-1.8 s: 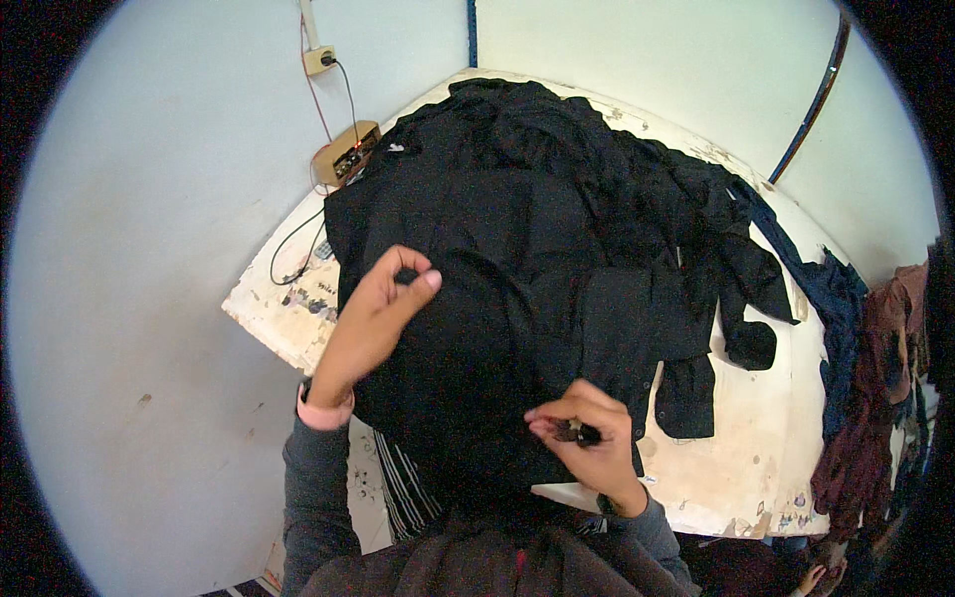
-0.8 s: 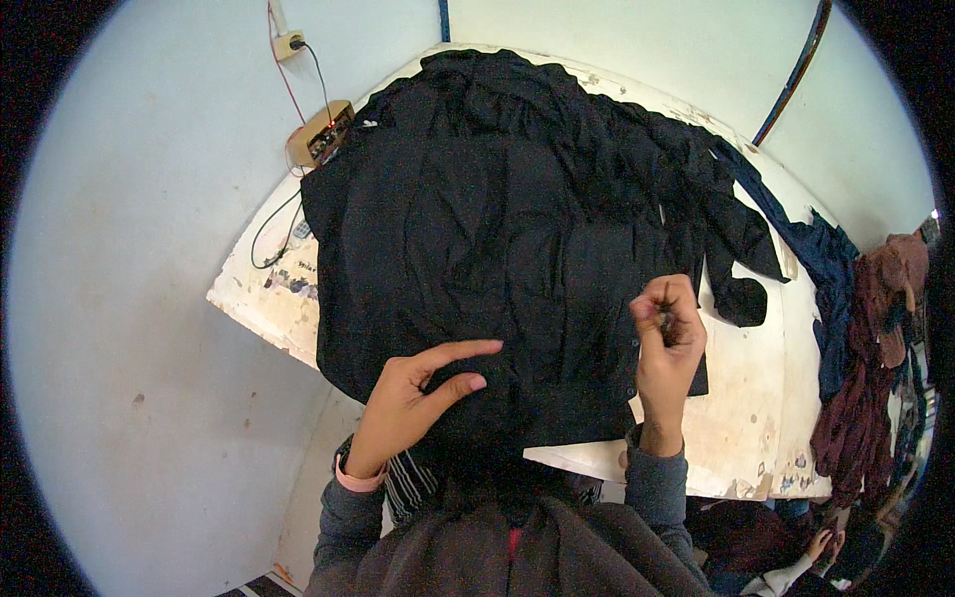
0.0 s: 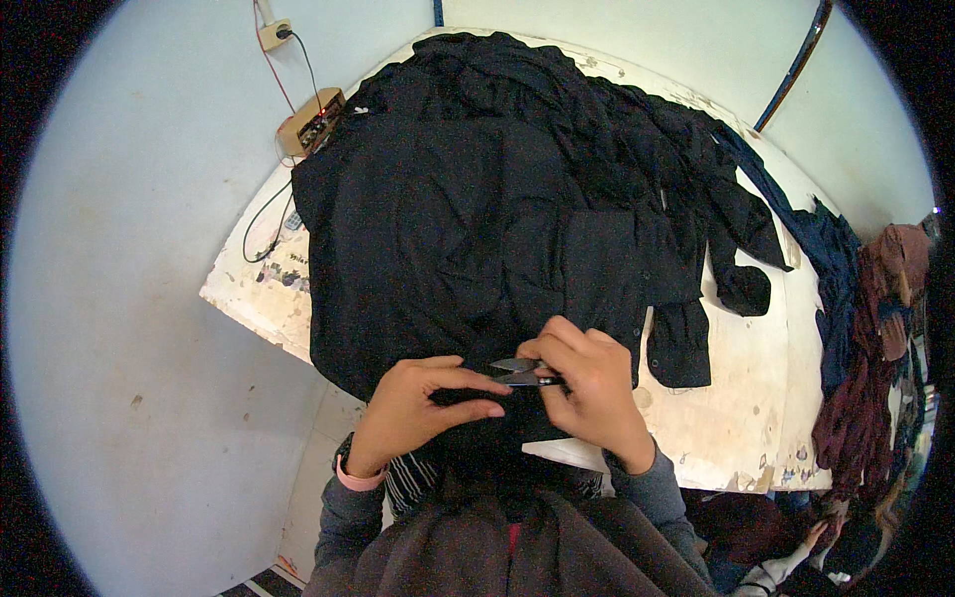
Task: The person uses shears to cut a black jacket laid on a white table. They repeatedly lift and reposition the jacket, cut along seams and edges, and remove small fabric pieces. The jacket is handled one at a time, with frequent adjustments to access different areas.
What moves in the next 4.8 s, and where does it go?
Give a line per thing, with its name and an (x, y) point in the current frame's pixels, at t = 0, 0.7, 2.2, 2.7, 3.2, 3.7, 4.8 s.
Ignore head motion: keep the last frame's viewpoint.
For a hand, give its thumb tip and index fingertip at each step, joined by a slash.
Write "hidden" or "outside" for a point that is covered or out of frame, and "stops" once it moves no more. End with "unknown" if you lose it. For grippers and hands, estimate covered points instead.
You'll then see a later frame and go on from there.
black jacket: (472, 281) (466, 283) (459, 281) (460, 283) (445, 291) (448, 286) (440, 286)
small metal shears: (528, 373) (540, 392) (517, 383) (524, 343) (495, 354) (552, 338) (583, 282)
left hand: (491, 409)/(498, 387) (483, 379)/(486, 365) (470, 364)/(466, 358) (350, 382)/(351, 371) (440, 408)/(415, 329) (459, 391)/(431, 307) (461, 395)/(438, 325)
right hand: (543, 376)/(527, 354) (510, 398)/(508, 382) (498, 394)/(529, 383) (488, 362)/(488, 334) (467, 365)/(460, 349) (519, 342)/(510, 329) (562, 293)/(578, 263)

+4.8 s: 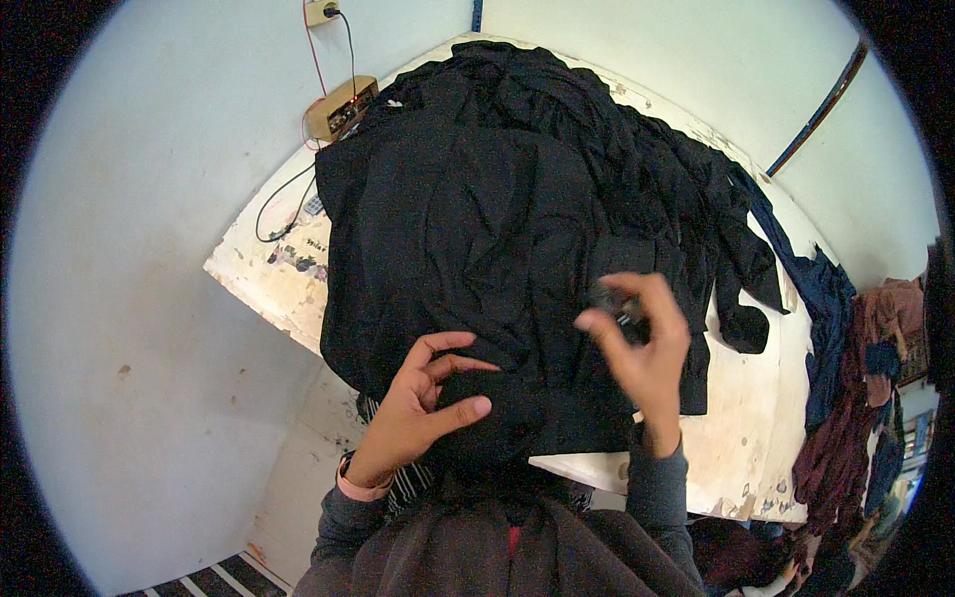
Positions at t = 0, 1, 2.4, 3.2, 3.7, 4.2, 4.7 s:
black jacket: (480, 293) (491, 297) (492, 288) stops
small metal shears: (618, 307) (584, 374) (582, 373) (568, 381) (560, 390) (549, 405) (571, 374)
left hand: (490, 403)/(472, 331) (432, 372)/(442, 361) (479, 359)/(481, 355) (484, 389)/(503, 362) (493, 399)/(508, 379) (489, 400)/(497, 383) (489, 379)/(466, 352)
right hand: (597, 315)/(615, 288) (542, 377)/(557, 354) (562, 375)/(577, 352) (543, 380)/(552, 371) (542, 393)/(555, 382) (533, 416)/(552, 397) (549, 375)/(560, 345)

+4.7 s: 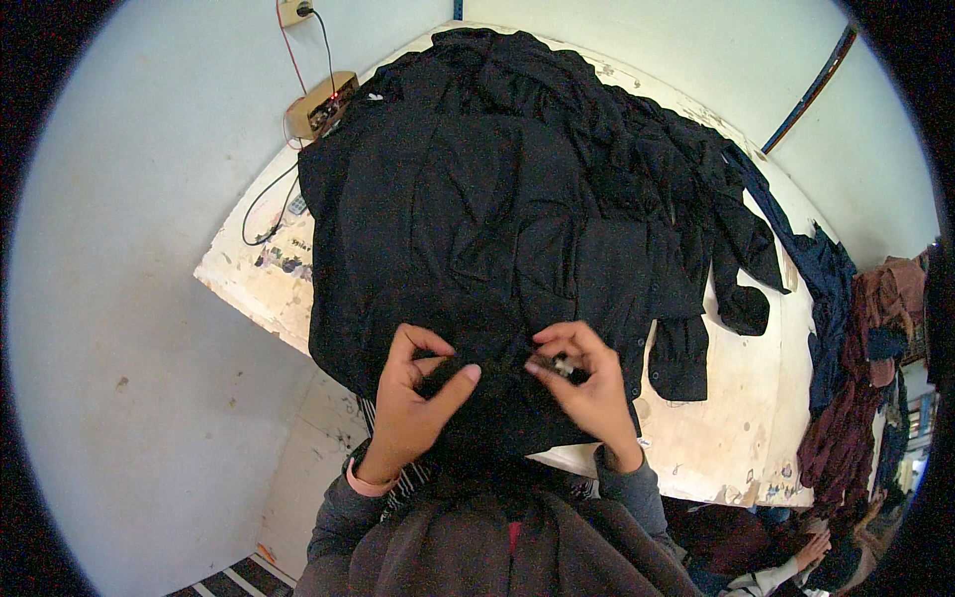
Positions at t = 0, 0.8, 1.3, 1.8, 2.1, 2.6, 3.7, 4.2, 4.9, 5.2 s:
black jacket: (473, 281) (474, 285) (470, 287) (470, 285) (473, 286) (473, 286) (460, 288) (457, 286) (457, 291) (461, 293)
small metal shears: (557, 364) (595, 373) (580, 360) (607, 355) (551, 370) (556, 381) (551, 364) (532, 368) (513, 382) (494, 400)
left hand: (471, 374)/(446, 348) (452, 354)/(440, 305) (468, 363)/(447, 305) (466, 363)/(449, 310) (478, 371)/(465, 316) (480, 368)/(471, 318) (471, 369)/(472, 322) (474, 366)/(470, 320) (502, 399)/(470, 309) (510, 403)/(469, 304)
right hand: (535, 367)/(544, 335) (560, 364)/(561, 353) (529, 368)/(534, 340) (567, 342)/(574, 334) (532, 364)/(528, 350) (529, 380)/(535, 343) (543, 376)/(551, 346) (539, 376)/(530, 349) (515, 402)/(519, 359) (519, 413)/(512, 381)

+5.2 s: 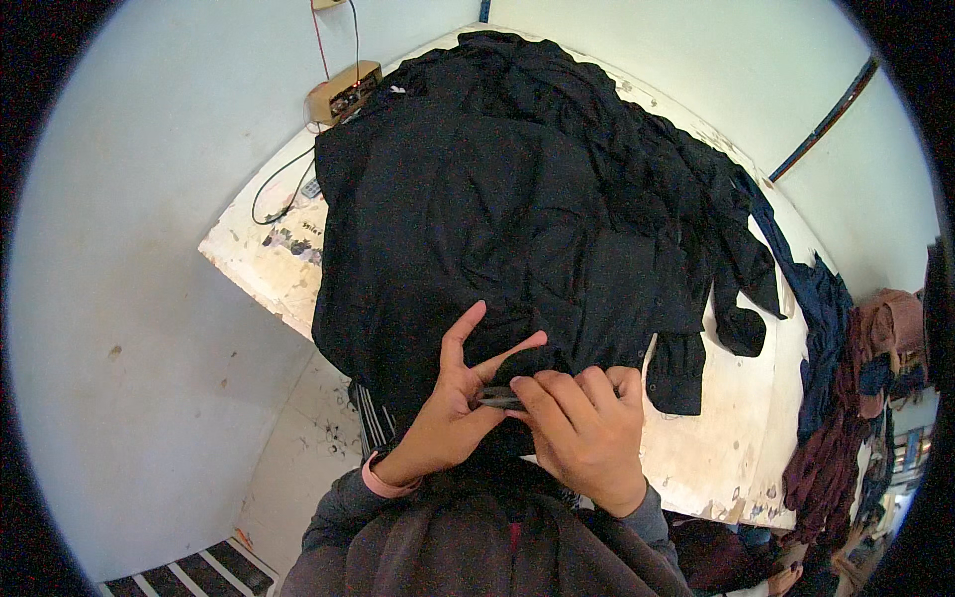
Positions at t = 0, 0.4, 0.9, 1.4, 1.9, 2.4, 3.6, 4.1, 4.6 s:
small metal shears: (503, 397) (560, 371) (544, 417) (545, 375) (577, 358) (549, 353) (576, 362) (516, 360) (573, 347)
left hand: (517, 402)/(484, 301) (516, 383)/(487, 327) (511, 382)/(498, 371) (503, 368)/(485, 364) (500, 358)/(501, 350) (476, 356)/(489, 347) (421, 332)/(404, 300) (478, 364)/(433, 301) (458, 359)/(421, 306)
right hand: (526, 412)/(524, 379) (550, 379)/(550, 357) (528, 401)/(529, 377) (537, 386)/(555, 366) (555, 361)/(563, 338) (563, 352)/(552, 329) (533, 363)/(535, 352) (522, 373)/(535, 349) (541, 357)/(570, 331)

